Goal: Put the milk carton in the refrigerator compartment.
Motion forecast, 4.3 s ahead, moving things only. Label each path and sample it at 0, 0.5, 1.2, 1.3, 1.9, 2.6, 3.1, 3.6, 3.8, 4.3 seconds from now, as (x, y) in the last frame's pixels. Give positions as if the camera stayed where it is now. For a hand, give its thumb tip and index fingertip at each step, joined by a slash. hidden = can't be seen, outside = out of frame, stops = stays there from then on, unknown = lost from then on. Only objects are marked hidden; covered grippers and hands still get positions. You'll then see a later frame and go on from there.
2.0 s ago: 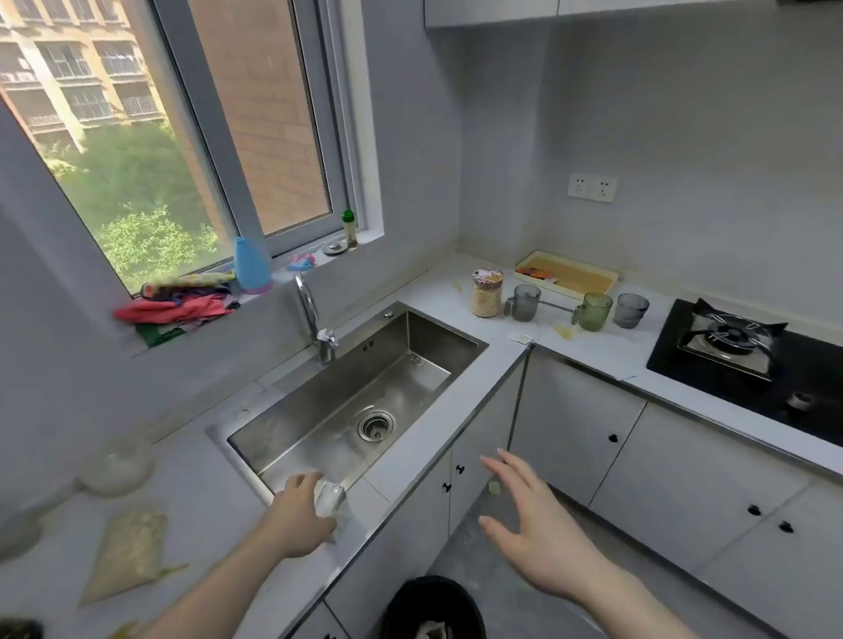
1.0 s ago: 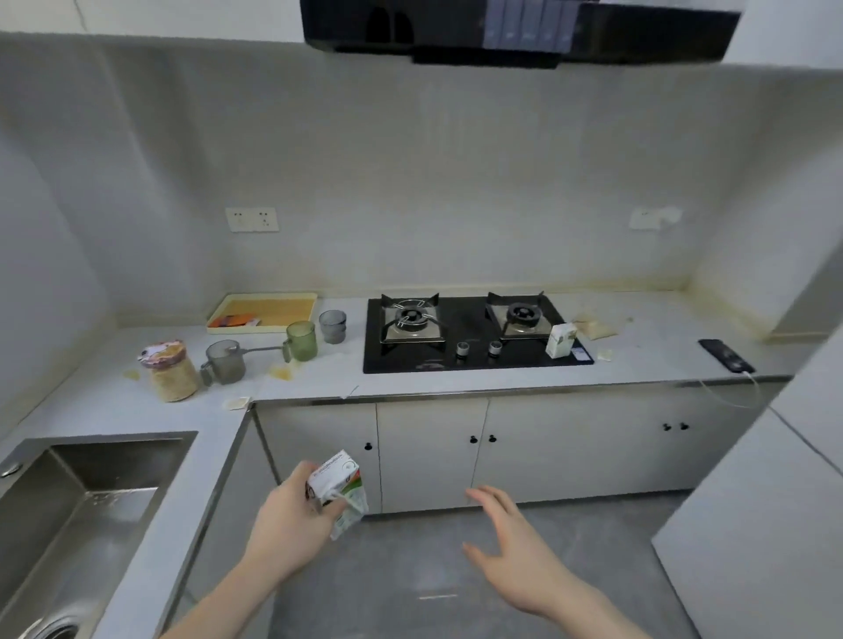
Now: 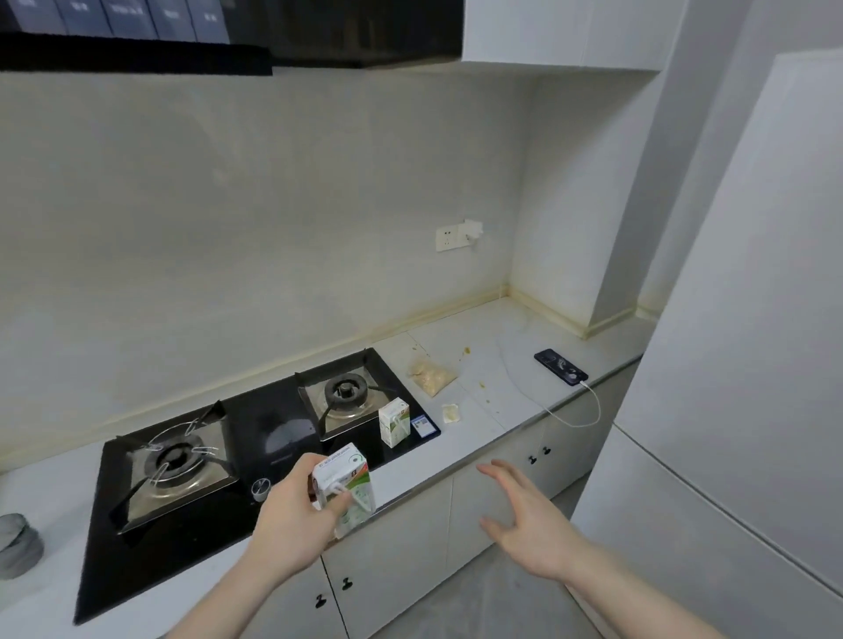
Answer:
white and green milk carton: (344, 487) (413, 398) (467, 361) (468, 360) (458, 352) (416, 363) (369, 382) (373, 379) (407, 363) (528, 316)
white and green milk carton: (394, 422) (394, 422) (394, 422) (394, 422) (394, 422) (394, 422) (409, 420) (430, 423) (477, 399) (599, 365)
white upper refrigerator door: (751, 323) (751, 323) (825, 265) (826, 264) (808, 270) (746, 410) outside stops
left hand: (348, 494)/(340, 467) (414, 406)/(412, 387) (471, 369)/(467, 351) (474, 369)/(468, 352) (462, 362)/(456, 345) (417, 369)/(415, 356) (370, 383)/(365, 368) (374, 383)/(372, 369) (406, 369)/(406, 357) (526, 323)/(529, 308)
right hand: (483, 516)/(480, 465) (537, 430)/(537, 394) (649, 350)/(650, 331) (655, 349)/(659, 341) (628, 357)/(629, 353) (545, 407)/(546, 406) (427, 413)/(409, 383) (430, 403)/(437, 395) (471, 380)/(479, 374) (592, 340)/(607, 339)

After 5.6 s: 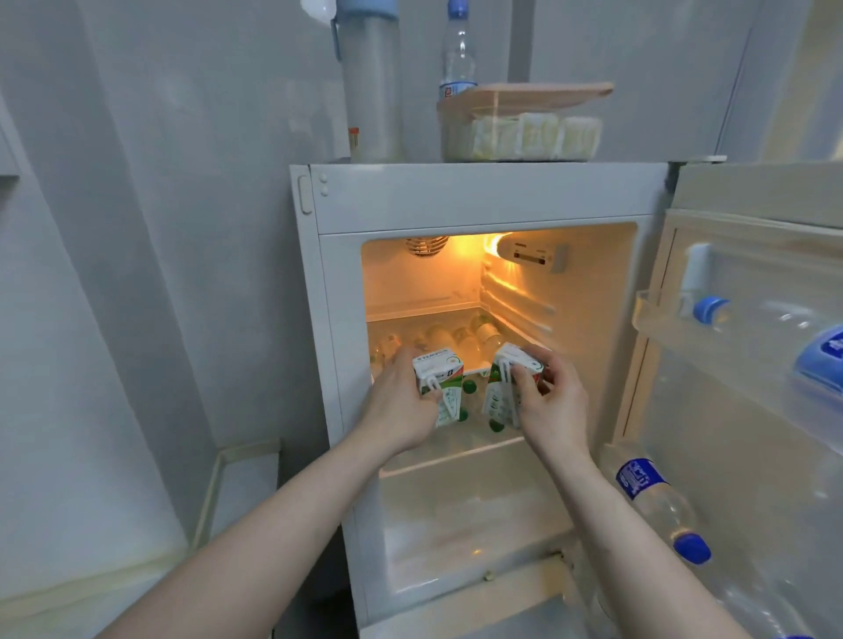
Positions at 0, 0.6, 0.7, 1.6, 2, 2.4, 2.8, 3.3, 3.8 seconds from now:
white and green milk carton: (441, 385) (430, 339) (424, 341) (429, 334) (427, 336) (424, 334) (421, 334) (423, 323) (423, 323)
white and green milk carton: (507, 385) (501, 332) (501, 331) (462, 325) (454, 330) (454, 328) (453, 328) (456, 319) (456, 319)
left hand: (438, 388)/(424, 354) (431, 343)/(414, 314) (425, 341)/(410, 313) (426, 329)/(424, 293) (423, 331)/(421, 293) (433, 354)/(420, 298) (430, 373)/(424, 312) (370, 549)/(380, 468) outside
right hand: (519, 364)/(525, 346) (512, 308)/(514, 295) (511, 307)/(513, 294) (476, 303)/(473, 290) (474, 312)/(466, 292) (468, 335)/(466, 310) (469, 349)/(472, 319) (488, 484)/(475, 441) outside

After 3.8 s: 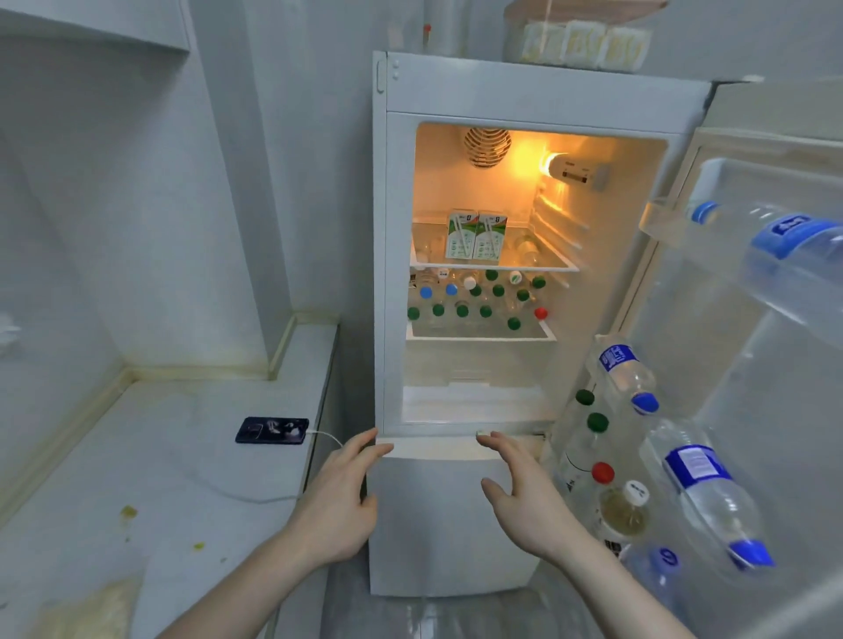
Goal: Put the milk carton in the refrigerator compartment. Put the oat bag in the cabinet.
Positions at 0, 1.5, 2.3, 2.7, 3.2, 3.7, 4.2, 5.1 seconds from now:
white upper refrigerator door: (731, 382) outside (693, 352) (568, 311) (506, 287) (465, 263) (432, 273) hidden
left hand: (367, 489)/(389, 439) outside outside (262, 637)/(267, 573) (197, 581)/(200, 527) (249, 511)/(237, 473) (261, 584)/(245, 548) outside
right hand: (487, 476)/(479, 433) outside (618, 572)/(604, 549) (476, 472)/(450, 424) (424, 430)/(392, 385) (423, 399)/(393, 365) (403, 428)/(382, 397) outside

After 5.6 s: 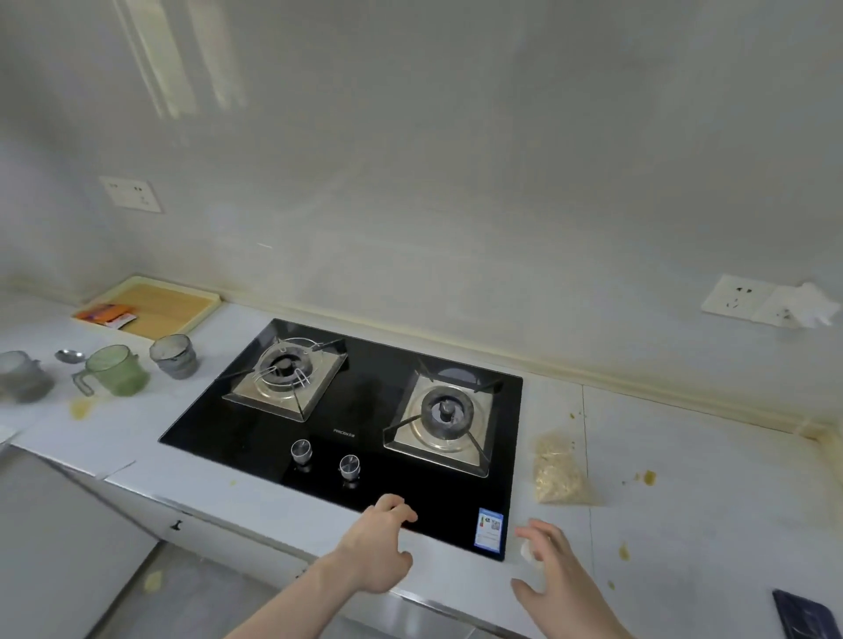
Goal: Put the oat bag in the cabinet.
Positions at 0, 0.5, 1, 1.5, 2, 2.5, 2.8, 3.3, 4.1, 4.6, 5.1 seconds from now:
clear bag of oats: (558, 470) (558, 470) (558, 470) (558, 470) (552, 468) (552, 468) (555, 470) (545, 456) (392, 522) (247, 514) (123, 491)
left hand: (406, 550)/(416, 509) (411, 566)/(411, 510) (414, 584)/(419, 535) (425, 587)/(418, 536) (423, 570)/(414, 534) (417, 571)/(418, 530) (415, 573)/(416, 535) (454, 533)/(452, 498) (362, 493)/(363, 502) (94, 547)/(114, 528) outside
right hand: (510, 577)/(508, 536) (562, 544)/(555, 509) (576, 543)/(565, 513) (571, 455)/(583, 428) (551, 431)/(570, 416) (562, 429)/(554, 428) (563, 432)/(565, 443) (560, 429)/(567, 442) (404, 487)/(407, 495) (256, 478)/(261, 488) (141, 450)/(138, 462)

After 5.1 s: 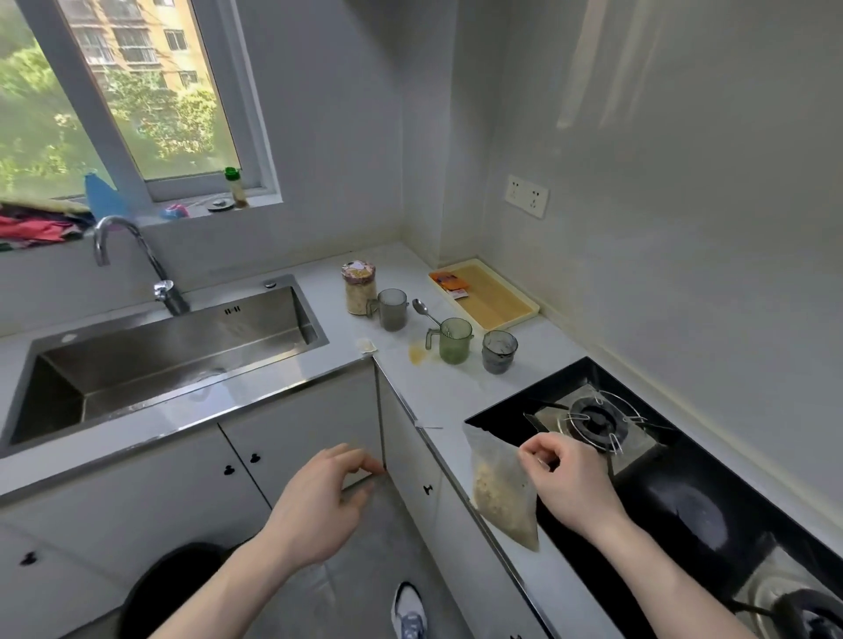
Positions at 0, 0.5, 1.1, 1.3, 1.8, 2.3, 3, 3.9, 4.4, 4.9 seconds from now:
clear bag of oats: (503, 486) (438, 377) (381, 302) (376, 273) (383, 258) (379, 277) stops
left hand: (371, 481)/(382, 472) (339, 372)/(345, 362) (289, 320)/(293, 312) (273, 305)/(277, 298) (238, 285)/(241, 278) (246, 282)/(248, 276) (191, 310)/(191, 306) outside outside outside
right hand: (524, 457)/(523, 468) (443, 349)/(444, 352) (386, 264)/(385, 268) (379, 238)/(379, 243) (382, 232)/(380, 235) (371, 250)/(370, 254) (249, 287)/(242, 275) (59, 346)/(54, 328) outside outside

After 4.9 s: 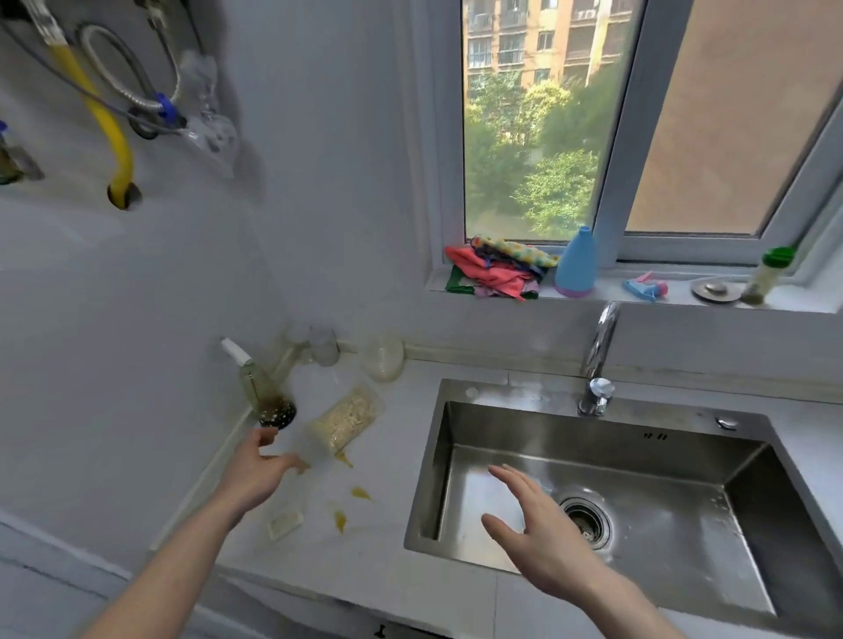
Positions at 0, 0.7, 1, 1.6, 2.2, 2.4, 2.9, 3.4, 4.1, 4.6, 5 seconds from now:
glass spray bottle with white nozzle: (262, 390) (266, 374) (277, 372) (295, 349) (420, 462) (473, 506) outside outside outside outside (771, 502)
left hand: (299, 454)/(279, 430) (271, 357)/(249, 353) (271, 354)/(260, 351) (282, 340)/(274, 333) (407, 438)/(412, 429) (468, 488)/(472, 482) outside outside outside outside outside/(840, 474)
right hand: (488, 512)/(491, 462) (380, 467)/(403, 429) (392, 489)/(421, 452) (384, 509)/(417, 474) (479, 621)/(525, 585) outside outside outside outside outside outside

